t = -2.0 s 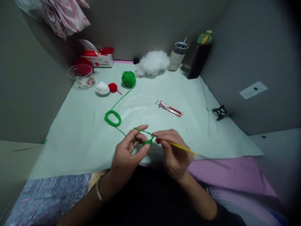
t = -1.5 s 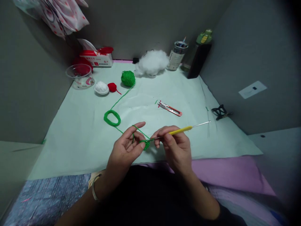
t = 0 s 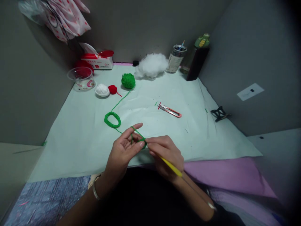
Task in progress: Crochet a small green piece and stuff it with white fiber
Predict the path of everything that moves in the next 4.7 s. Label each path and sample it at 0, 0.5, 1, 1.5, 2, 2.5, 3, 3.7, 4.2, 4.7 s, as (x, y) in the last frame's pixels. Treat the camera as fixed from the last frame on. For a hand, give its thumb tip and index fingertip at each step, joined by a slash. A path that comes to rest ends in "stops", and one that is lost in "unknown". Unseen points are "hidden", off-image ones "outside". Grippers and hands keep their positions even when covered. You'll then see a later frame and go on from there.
yellow-handled crochet hook: (172, 168) (179, 136) (177, 137) (176, 135) (175, 130) (172, 139) (174, 137) (173, 139) (179, 135) (177, 171)
left hand: (146, 141)/(142, 124) (145, 138)/(143, 123) (147, 141)/(142, 121) (148, 144)/(147, 123) (145, 150)/(152, 129) (149, 144)/(147, 126) (145, 140)/(141, 121) (144, 142)/(137, 119) (143, 141)/(139, 121) (143, 141)/(134, 121)
right hand: (150, 151)/(144, 144) (161, 136)/(155, 138) (159, 138)/(155, 137) (160, 137)/(155, 137) (163, 133)/(159, 138) (155, 138)/(150, 137) (156, 137)/(150, 137) (156, 138)/(150, 139) (164, 134)/(155, 141) (151, 152)/(141, 148)

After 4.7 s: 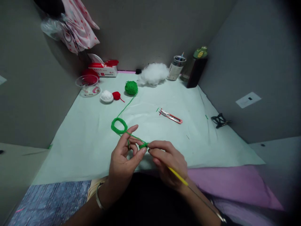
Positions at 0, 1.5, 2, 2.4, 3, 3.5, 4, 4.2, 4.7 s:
yellow-handled crochet hook: (179, 176) (174, 136) (180, 160) (183, 145) (185, 150) (176, 138) (178, 167) (163, 177) (177, 148)
coil of green yarn: (119, 126) (119, 126) (119, 126) (125, 126) (127, 127) (126, 127) (126, 127) (126, 127) (131, 129)
left hand: (145, 146)/(137, 126) (145, 145)/(145, 132) (144, 147)/(143, 134) (144, 145)/(145, 130) (143, 142)/(147, 132) (145, 147)/(146, 136) (145, 148)/(142, 133) (148, 152)/(142, 133) (149, 149)/(147, 132)
right hand: (153, 157)/(144, 153) (163, 133)/(156, 140) (159, 152)/(149, 152) (163, 144)/(153, 145) (163, 144)/(155, 143) (162, 138)/(154, 143) (156, 156)/(146, 153) (147, 156)/(140, 151) (157, 145)/(149, 146)

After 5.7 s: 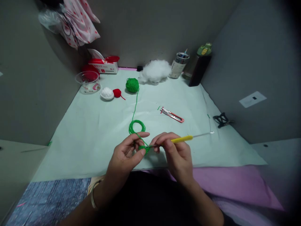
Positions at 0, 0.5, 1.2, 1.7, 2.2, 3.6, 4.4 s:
yellow-handled crochet hook: (182, 139) (187, 150) (174, 143) (181, 139) (187, 148) (161, 177) (185, 151)
coil of green yarn: (137, 128) (139, 132) (138, 133) (138, 133) (139, 139) stops
left hand: (146, 148)/(148, 135) (146, 143)/(147, 130) (149, 143)/(148, 129) (146, 145)/(146, 133) (145, 142)/(146, 130) (148, 144)/(145, 129) (146, 140)/(150, 131)
right hand: (165, 139)/(156, 145) (164, 144)/(155, 144) (160, 140)/(153, 141) (163, 139)/(154, 144) (166, 144)/(156, 143) (148, 154)/(141, 149) (162, 144)/(154, 141)

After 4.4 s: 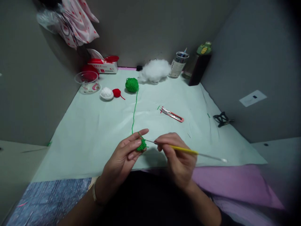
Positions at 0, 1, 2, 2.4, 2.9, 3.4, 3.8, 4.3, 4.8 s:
yellow-handled crochet hook: (184, 150) (173, 170) (180, 139) (176, 135) (165, 174) (159, 171) (172, 145) (178, 139) (177, 140)
left hand: (145, 140)/(149, 131) (146, 146)/(143, 131) (144, 141)/(145, 131) (144, 144)/(145, 132) stops
right hand: (160, 143)/(153, 140) (150, 156)/(142, 151) (163, 138)/(153, 140) (163, 135)/(154, 141) (150, 153)/(142, 148) (147, 151)/(140, 145) (155, 141)/(149, 141) (160, 139)/(151, 143) (161, 140)/(152, 143)

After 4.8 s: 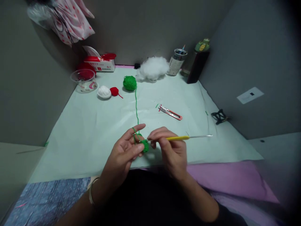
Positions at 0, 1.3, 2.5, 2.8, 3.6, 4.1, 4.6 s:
yellow-handled crochet hook: (177, 138) (172, 143) (176, 143) (179, 154) (170, 164) (178, 141) (173, 137)
left hand: (145, 142)/(145, 125) (147, 145)/(149, 132) (149, 145)/(149, 130) (143, 140)/(148, 132) (144, 145)/(140, 129) (148, 143)/(147, 129) (145, 139)/(144, 125)
right hand: (160, 138)/(151, 141) (155, 139)/(149, 140) (157, 140)/(150, 141) (158, 145)/(151, 140) (150, 152)/(142, 147) (159, 137)/(150, 139) (159, 135)/(151, 137)

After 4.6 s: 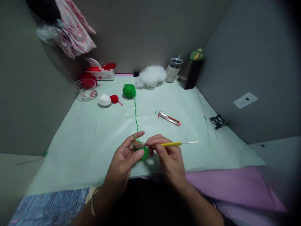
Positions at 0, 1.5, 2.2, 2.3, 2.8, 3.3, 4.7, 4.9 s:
yellow-handled crochet hook: (171, 144) (177, 144) (174, 144) (174, 146) (175, 141) (181, 152) (165, 180) (181, 165)
left hand: (144, 147)/(143, 132) (145, 149)/(143, 135) (147, 154)/(148, 143) (146, 153)/(147, 145) (144, 152)/(141, 134) (143, 151)/(138, 135) (147, 153)/(137, 132) (145, 149)/(145, 134)
right hand: (157, 143)/(149, 145) (163, 143)/(153, 147) (159, 143)/(150, 145) (158, 144)/(150, 146) (163, 142)/(155, 148) (162, 151)/(152, 152) (148, 161)/(140, 156) (158, 157)/(149, 152)

